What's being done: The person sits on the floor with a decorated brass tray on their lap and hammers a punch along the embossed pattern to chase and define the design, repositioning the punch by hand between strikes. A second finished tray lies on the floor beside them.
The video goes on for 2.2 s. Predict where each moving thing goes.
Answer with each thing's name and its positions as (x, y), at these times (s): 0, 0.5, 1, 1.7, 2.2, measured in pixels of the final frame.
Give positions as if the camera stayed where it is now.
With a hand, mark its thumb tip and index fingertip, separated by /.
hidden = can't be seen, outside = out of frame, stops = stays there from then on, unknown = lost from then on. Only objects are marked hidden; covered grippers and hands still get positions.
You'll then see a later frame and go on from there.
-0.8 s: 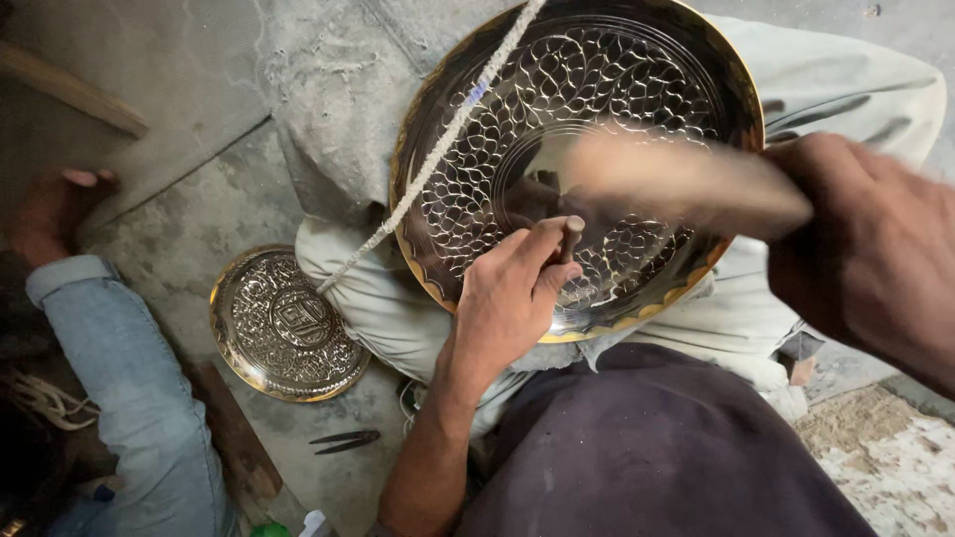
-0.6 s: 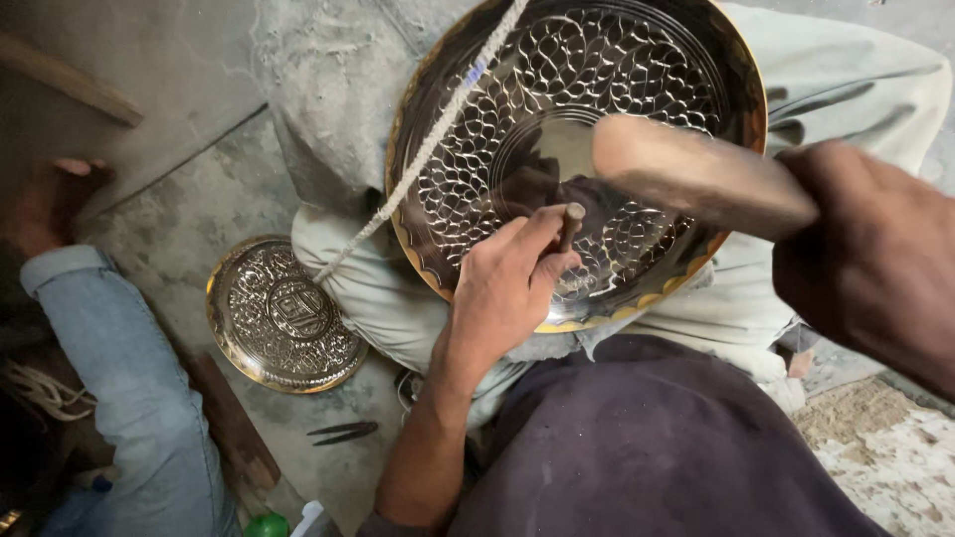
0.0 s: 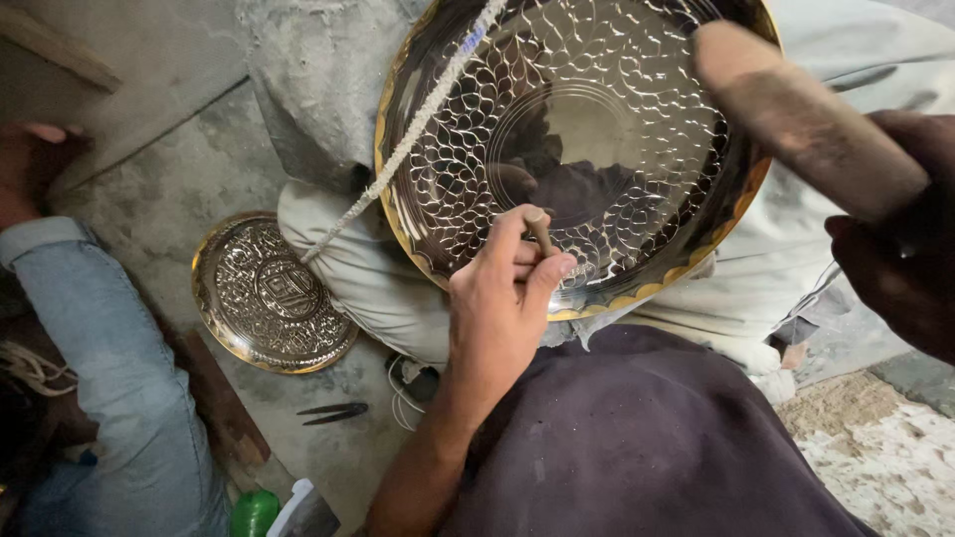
wooden mallet stick: (813, 122) (695, 73) (666, 63) (712, 48) (644, 137)
left hand: (564, 253)/(540, 220) (567, 250)/(539, 240) (568, 249)/(539, 228) (570, 247)/(541, 218) (572, 245)/(542, 231)
right hand: (839, 220)/(856, 134) (738, 165)/(724, 67) (758, 146)/(718, 97) (796, 143)/(730, 83) (746, 171)/(725, 121)

